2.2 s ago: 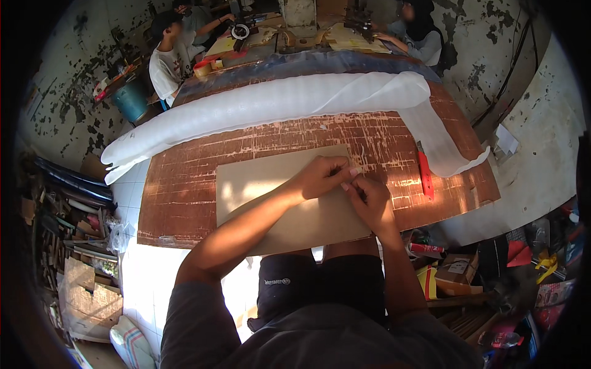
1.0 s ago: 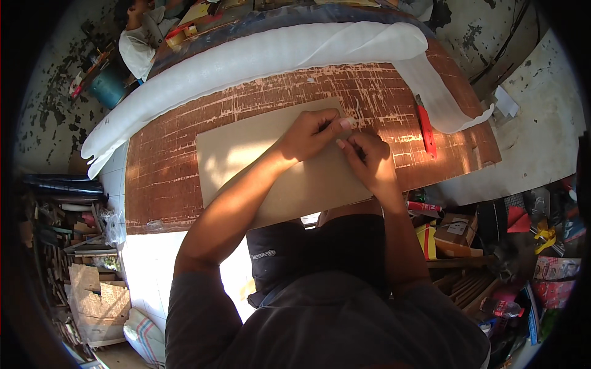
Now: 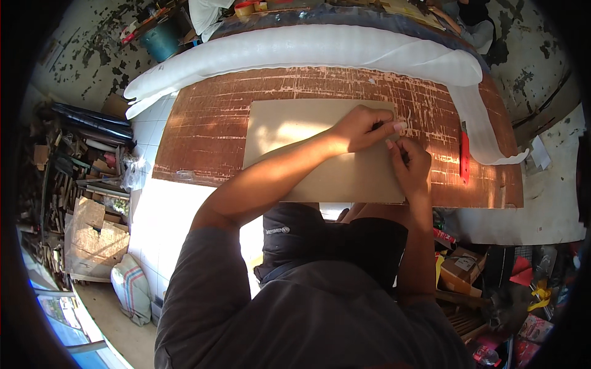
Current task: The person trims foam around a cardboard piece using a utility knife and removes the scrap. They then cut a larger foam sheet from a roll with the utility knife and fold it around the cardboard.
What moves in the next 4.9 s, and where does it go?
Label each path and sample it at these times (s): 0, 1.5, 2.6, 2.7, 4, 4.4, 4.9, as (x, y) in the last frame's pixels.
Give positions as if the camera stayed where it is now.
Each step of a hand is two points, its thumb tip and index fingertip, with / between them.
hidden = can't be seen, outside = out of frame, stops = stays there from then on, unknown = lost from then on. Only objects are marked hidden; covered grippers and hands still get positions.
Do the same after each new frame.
brown rectangular cardboard sheet: (323, 153) (327, 148) (368, 151) (368, 152) (393, 82) (366, 119) (360, 139)
small white rectangular foam sheet: hidden hidden (274, 150) (273, 150) (233, 130) (236, 139) (244, 142)
left hand: (399, 128)/(378, 132) (243, 157)/(236, 153) (259, 166)/(249, 154) (260, 166)/(250, 153) (174, 163)/(172, 159) (184, 165)/(186, 160) (205, 165)/(201, 159)
right hand: (387, 141)/(394, 150) (413, 169)/(410, 159) (459, 180)/(448, 164) (459, 182)/(449, 165) (469, 189)/(468, 164) (445, 180)/(448, 156) (436, 176)/(432, 157)

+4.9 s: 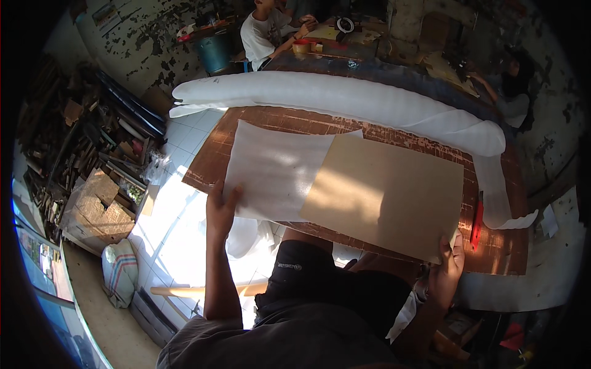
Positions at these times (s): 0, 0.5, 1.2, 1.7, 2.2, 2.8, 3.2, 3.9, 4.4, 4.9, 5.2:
small white rectangular foam sheet: (280, 175) (178, 150) (208, 227) (217, 226) (222, 231) (188, 235) (224, 228) (220, 228) (227, 235) (231, 240) (232, 240)
left hand: (239, 186)/(235, 179) (158, 198)/(156, 197) (214, 239)/(216, 241) (231, 232)/(240, 230) (239, 241)/(247, 243) (196, 237)/(205, 237) (236, 247)/(241, 246) (225, 254)/(225, 256) (216, 260)/(212, 256) (222, 261)/(219, 262) (221, 260)/(218, 262)

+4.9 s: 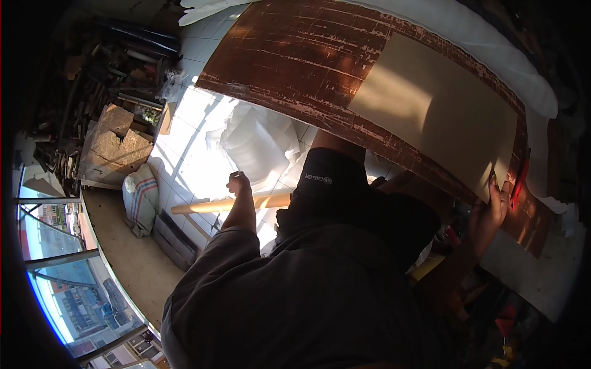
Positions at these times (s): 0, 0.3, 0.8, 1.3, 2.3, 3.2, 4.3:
small white rectangular foam sheet: (253, 148) (255, 147) (254, 140) (232, 128) (238, 124) (260, 134) (260, 134)
left hand: (243, 171)/(240, 173) (242, 170)/(239, 172) (246, 170)/(245, 169) (237, 146)/(238, 145) (237, 142)/(236, 144) (338, 138)/(338, 124) (341, 178)/(348, 159)
right hand: (494, 184)/(497, 169) (495, 183)/(498, 169) (494, 183)/(497, 170) (493, 185)/(499, 172) (475, 201)/(496, 171) (499, 186)/(502, 161) (513, 185)/(524, 186)

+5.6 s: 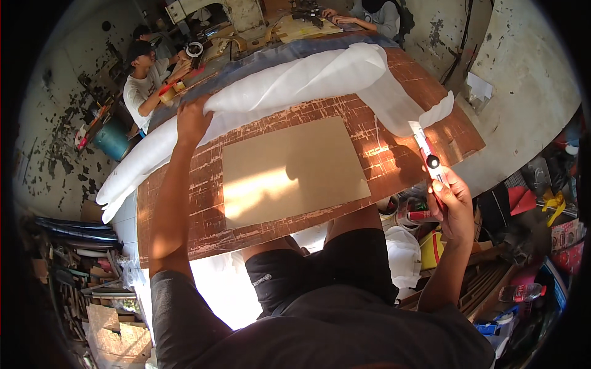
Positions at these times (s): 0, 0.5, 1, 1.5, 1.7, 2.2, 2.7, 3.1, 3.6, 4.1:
long white foam roll: (242, 98) (233, 86) (235, 108) (234, 118) stops
red utility knife: (431, 161) (483, 134) (414, 146) (398, 120) (396, 100) (372, 80) (369, 89) stops
left hand: (211, 114)/(209, 96) (170, 131)/(173, 107) (242, 126)/(248, 99) (336, 128)/(336, 106) (343, 129)/(341, 110) (349, 135)/(353, 121) stops
right hand: (437, 181)/(426, 168) (485, 161)/(474, 145) (424, 153)/(420, 148) (410, 122)/(408, 121) (409, 85)/(406, 87) (384, 60)/(377, 65) (380, 67)/(371, 77) (377, 68)/(366, 80) (372, 72)/(370, 80) (366, 76)/(373, 85)

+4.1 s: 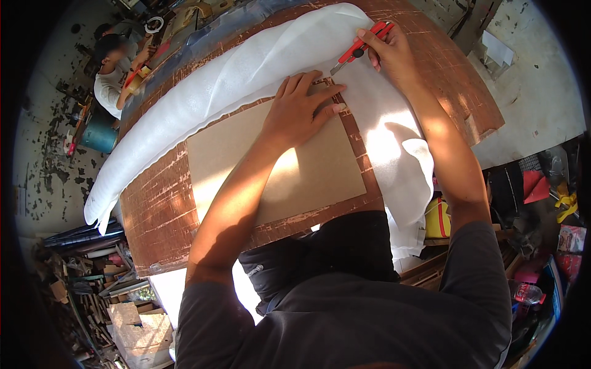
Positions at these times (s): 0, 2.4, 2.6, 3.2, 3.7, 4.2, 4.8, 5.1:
red utility knife: (359, 48) (396, 44) (394, 43) (395, 42) (397, 43) (405, 42) (412, 42) (412, 42)
right hand: (358, 29)/(368, 40) (399, 26)/(404, 33) (396, 24)/(404, 29) (395, 24)/(406, 26) (398, 24)/(408, 26) (407, 23)/(417, 27) (416, 24)/(424, 27) (414, 24)/(423, 24)

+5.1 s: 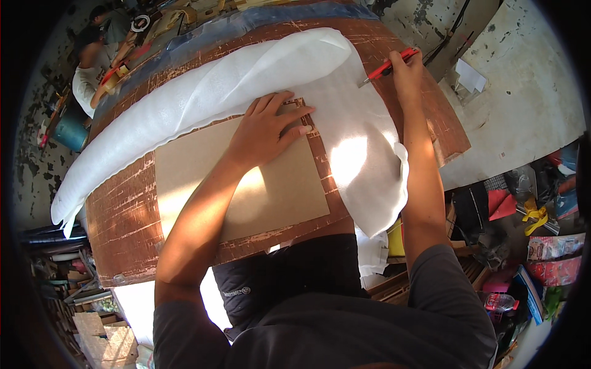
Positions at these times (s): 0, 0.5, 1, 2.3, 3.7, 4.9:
red utility knife: (386, 67) (384, 65) (385, 66) (390, 70) (390, 70) (400, 72)
right hand: (391, 50)/(399, 51) (384, 48)/(394, 49) (387, 52)/(397, 54) (394, 57)/(400, 56) (394, 56)/(402, 60) (403, 57)/(412, 64)

